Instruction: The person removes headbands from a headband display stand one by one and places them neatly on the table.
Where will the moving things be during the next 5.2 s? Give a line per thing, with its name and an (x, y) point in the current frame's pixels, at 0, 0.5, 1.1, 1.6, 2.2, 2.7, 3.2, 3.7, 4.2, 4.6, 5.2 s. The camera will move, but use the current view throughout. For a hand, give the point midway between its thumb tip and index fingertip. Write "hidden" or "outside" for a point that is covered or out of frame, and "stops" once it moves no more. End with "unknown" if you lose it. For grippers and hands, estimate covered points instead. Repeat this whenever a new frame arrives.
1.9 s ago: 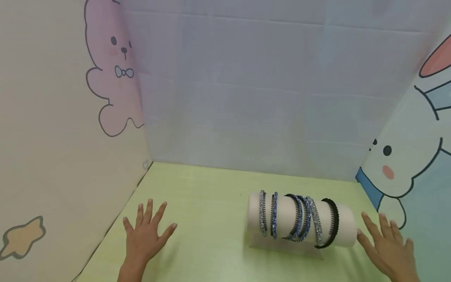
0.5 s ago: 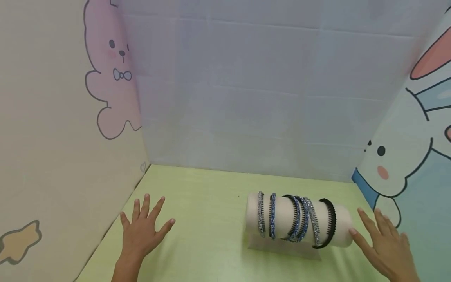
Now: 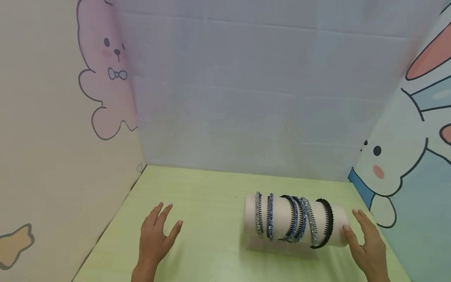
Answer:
silver rhinestone toothed headband: (259, 214) (259, 214) (259, 214) (259, 214) (259, 214) (259, 214) (259, 214) (259, 214) (258, 215) (254, 214) (248, 213)
left hand: (175, 214) (179, 213) (195, 207) (209, 207) (228, 204) (244, 203) (258, 204) (261, 208) (260, 210) (258, 209) (251, 206)
right hand: (350, 217) (348, 214) (338, 205) (334, 208) stops

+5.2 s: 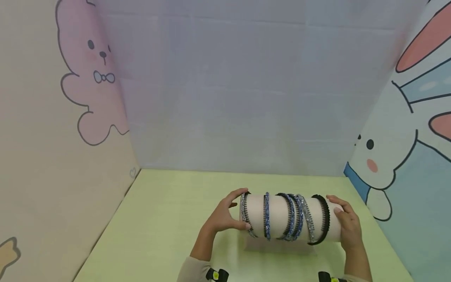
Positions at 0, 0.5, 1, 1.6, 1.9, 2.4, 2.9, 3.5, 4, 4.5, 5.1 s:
silver rhinestone toothed headband: (245, 214) (239, 214) (234, 214) (229, 216) (227, 217) (225, 222) (220, 226) (208, 228) (198, 226) (186, 224) (176, 221)
left hand: (248, 207) (242, 207) (236, 208) (231, 210) (224, 211) (221, 216) (217, 219) (208, 217) (196, 214) (184, 212) (172, 209)

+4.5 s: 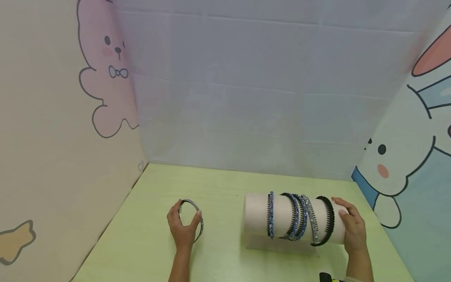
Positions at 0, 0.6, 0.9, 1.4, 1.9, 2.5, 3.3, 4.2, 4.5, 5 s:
silver rhinestone toothed headband: (191, 219) (180, 215) (175, 209) (170, 198) (166, 198) (166, 203) stops
left hand: (189, 207) (177, 204) (171, 200) (167, 191) (164, 193) (166, 199) (164, 197) (174, 210) (184, 214) (203, 213)

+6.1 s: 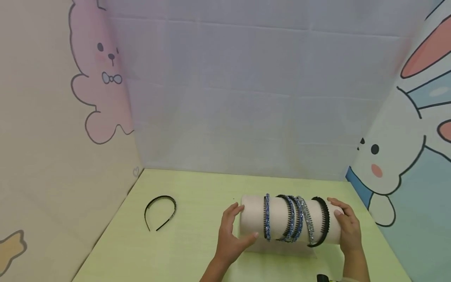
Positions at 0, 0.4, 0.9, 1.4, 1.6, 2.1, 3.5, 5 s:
blue rhinestone toothed headband: (267, 217) (267, 217) (267, 217) (267, 217) (267, 216) (267, 217) (263, 217) (252, 216)
left hand: (250, 219) (259, 213) (272, 208) (272, 215) (271, 214) (270, 214) (268, 214) (256, 212)

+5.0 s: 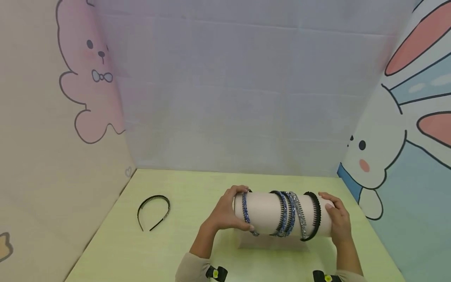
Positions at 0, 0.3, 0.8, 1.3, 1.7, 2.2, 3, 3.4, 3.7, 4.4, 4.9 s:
blue rhinestone toothed headband: (246, 212) (245, 212) (243, 212) (236, 213) (235, 213) (226, 216) (212, 226) (208, 225) (202, 223) (188, 221) (183, 215)
left hand: (249, 208) (249, 206) (247, 207) (240, 206) (237, 207) (227, 208) (209, 215) (206, 216) (199, 214) (185, 211) (181, 206)

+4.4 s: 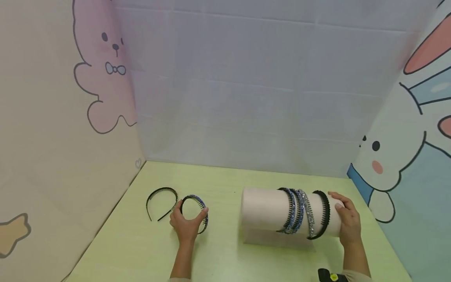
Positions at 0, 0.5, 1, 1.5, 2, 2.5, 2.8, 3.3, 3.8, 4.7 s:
blue rhinestone toothed headband: (195, 214) (191, 208) (194, 201) stops
left hand: (193, 205) (189, 199) (194, 192) (194, 196) (195, 197) (195, 197) (194, 194) (197, 193) (201, 198) (239, 213)

